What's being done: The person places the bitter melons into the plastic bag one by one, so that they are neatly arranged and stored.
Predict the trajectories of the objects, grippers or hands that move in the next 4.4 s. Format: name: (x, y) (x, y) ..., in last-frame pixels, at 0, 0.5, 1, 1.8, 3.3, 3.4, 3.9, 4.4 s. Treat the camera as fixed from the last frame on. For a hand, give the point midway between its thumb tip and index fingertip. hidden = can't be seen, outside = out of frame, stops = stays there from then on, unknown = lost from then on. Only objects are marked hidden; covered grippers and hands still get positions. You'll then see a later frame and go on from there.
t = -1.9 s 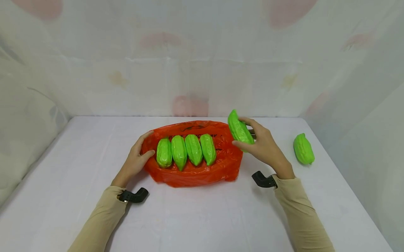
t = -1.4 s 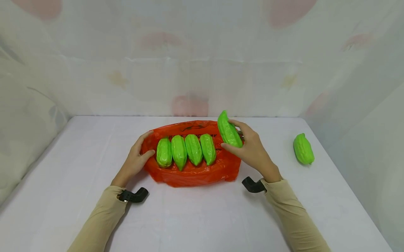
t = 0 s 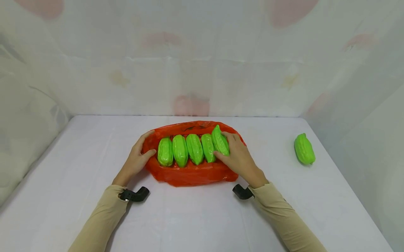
right hand: (214, 143) (215, 143) (217, 144) (219, 145) (219, 147) (219, 147) (225, 141) (243, 135)

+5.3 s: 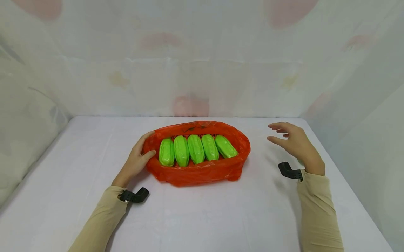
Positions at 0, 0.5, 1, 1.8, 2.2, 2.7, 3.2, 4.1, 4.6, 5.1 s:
green bitter melon: (305, 150) (305, 150) (305, 150) (303, 150) (302, 150) (297, 148) (292, 148) (282, 141) (276, 138) (272, 137)
right hand: (265, 133) (276, 134) (285, 137) (295, 139) (295, 142) (290, 144) (284, 144) (275, 140) (269, 137) (264, 136)

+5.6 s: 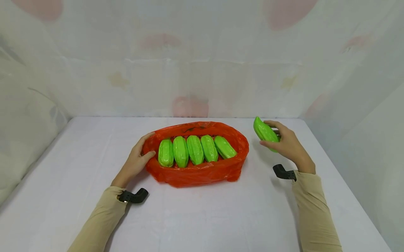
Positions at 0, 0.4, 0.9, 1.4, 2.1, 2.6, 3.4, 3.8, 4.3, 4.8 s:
green bitter melon: (266, 133) (260, 130) (250, 130) (236, 134) (218, 143) (212, 150) (207, 165) (206, 167) (206, 168) (205, 171)
right hand: (259, 132) (253, 130) (244, 132) (229, 136) (213, 147) (208, 153) (205, 166) (204, 169) (204, 169) (207, 170)

